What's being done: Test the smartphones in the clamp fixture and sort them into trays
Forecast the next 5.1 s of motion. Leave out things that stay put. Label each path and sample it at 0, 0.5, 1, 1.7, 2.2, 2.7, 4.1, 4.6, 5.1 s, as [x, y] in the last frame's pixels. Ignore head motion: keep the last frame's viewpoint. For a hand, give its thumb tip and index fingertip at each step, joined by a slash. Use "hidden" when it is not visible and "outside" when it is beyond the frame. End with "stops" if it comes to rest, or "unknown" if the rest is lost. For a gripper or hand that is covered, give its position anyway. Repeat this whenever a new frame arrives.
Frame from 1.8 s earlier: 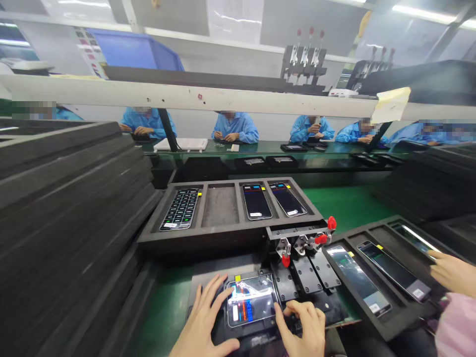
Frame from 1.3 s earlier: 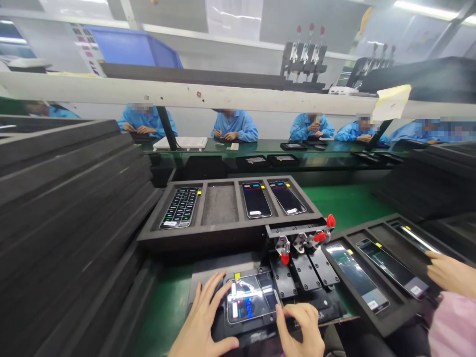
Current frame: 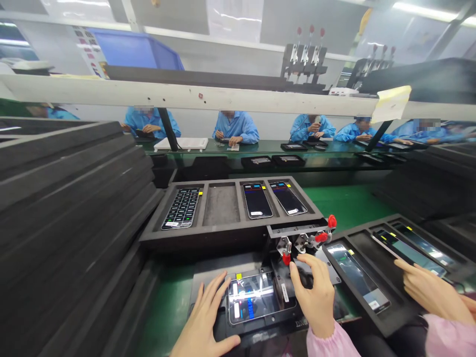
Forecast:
black sliding phone holder: [256, 316] [255, 316] [255, 316] [254, 316] [255, 318] [268, 316] hidden hidden hidden
red-handled toggle clamp: [286, 257] [286, 256] [286, 257] [286, 256] [288, 245] [291, 231] stops
red-handled toggle clamp: [318, 238] [318, 238] [318, 238] [318, 238] [318, 238] [317, 239] [302, 252] stops
left hand: [230, 330]/[231, 281] [231, 330]/[231, 279] [229, 335]/[229, 277] [229, 338]/[225, 276] [231, 338]/[225, 276] [244, 332]/[244, 280] unknown
right hand: [294, 267]/[298, 259] [284, 262]/[290, 267] stops

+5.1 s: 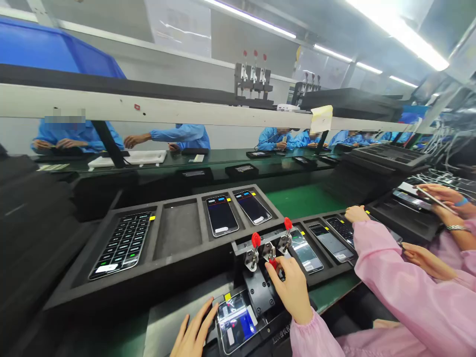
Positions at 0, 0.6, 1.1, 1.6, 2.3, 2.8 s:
smartphone with yellow sticker: hidden [239, 320] [242, 320] [262, 310] stops
black sliding phone holder: hidden [249, 336] [252, 336] [274, 325] stops
red-handled toggle clamp: [273, 263] [274, 262] [284, 251] [279, 244] stops
red-handled toggle clamp: [288, 227] [288, 227] [288, 227] [288, 227] [289, 251] hidden
right hand: [269, 265]/[272, 268] [269, 267]/[273, 269] [281, 269]/[286, 284] [297, 251]/[298, 229] [289, 279]/[277, 263] unknown

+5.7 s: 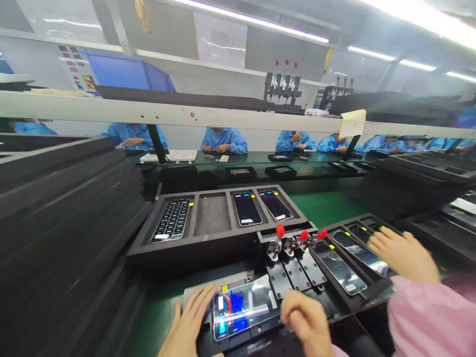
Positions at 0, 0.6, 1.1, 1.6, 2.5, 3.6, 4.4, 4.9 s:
smartphone with yellow sticker: [246, 307] [201, 324] [201, 324] [192, 326] [208, 210] [192, 325] [214, 319] [212, 320]
black sliding phone holder: [248, 329] [198, 347] stops
left hand: [216, 349]/[217, 289] [151, 337]/[160, 298] [154, 337]/[160, 300] [151, 340]/[162, 302] [148, 346]/[164, 300] [159, 352]/[161, 301] [203, 349]/[205, 316] [187, 303]/[190, 293]
right hand: [283, 297]/[287, 304] [242, 304]/[229, 276] [242, 305]/[224, 278] outside/[174, 298] [193, 203]/[211, 181] [195, 354]/[166, 301] [253, 299]/[248, 278] [241, 315]/[240, 288]

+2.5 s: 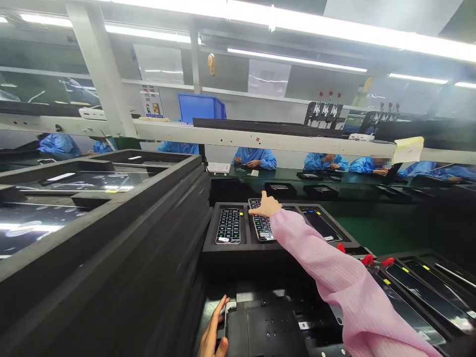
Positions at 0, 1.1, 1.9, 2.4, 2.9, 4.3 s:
smartphone with yellow sticker: [261, 220] [258, 327] [276, 327] [272, 328] [276, 327] [307, 323]
black sliding phone holder: [262, 329] [262, 329] [262, 329] [262, 329] [283, 351] [315, 346]
red-handled toggle clamp: [341, 248] [341, 248] [341, 248] [341, 248] [341, 248] [333, 280]
left hand: [221, 336]/[223, 298] [238, 343]/[228, 297] [270, 354]/[268, 321] [248, 305]/[247, 297] [253, 303]/[253, 314] [288, 306]/[289, 291]
right hand: [250, 212]/[262, 194] outside/[234, 297] [313, 316]/[304, 293] [301, 330]/[297, 302] [323, 347]/[313, 334] [340, 311]/[342, 285]

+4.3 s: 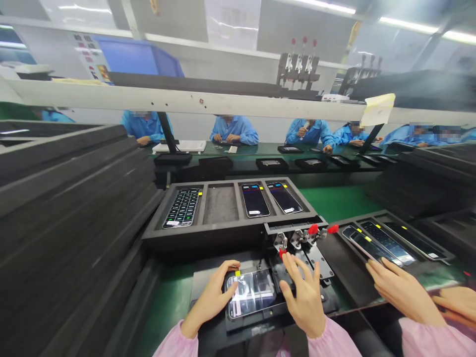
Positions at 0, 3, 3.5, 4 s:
left hand: [237, 280]/[240, 266] [232, 280]/[237, 263] [232, 279]/[236, 263] [236, 327]/[232, 271]

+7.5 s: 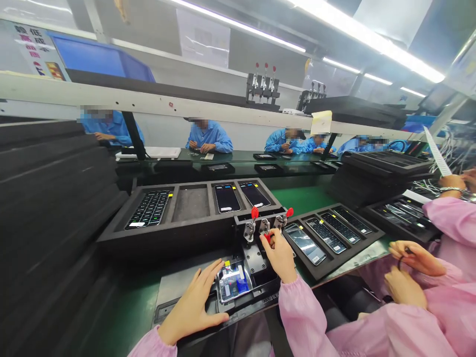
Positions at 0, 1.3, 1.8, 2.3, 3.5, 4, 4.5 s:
smartphone with yellow sticker: [237, 281] [237, 281] [236, 281] [251, 278] stops
black sliding phone holder: [244, 297] [244, 297] [244, 297] [261, 291] stops
red-handled toggle clamp: [268, 236] [268, 237] [274, 240] [274, 221] stops
red-handled toggle clamp: [289, 214] [289, 214] [289, 214] hidden [281, 231] stops
left hand: [225, 312]/[225, 263] [226, 314]/[225, 264] [227, 314]/[226, 264] [240, 313]/[238, 265] [244, 305]/[242, 261] stops
right hand: [263, 236]/[267, 230] [266, 238]/[265, 238] [269, 238]/[268, 242] unknown

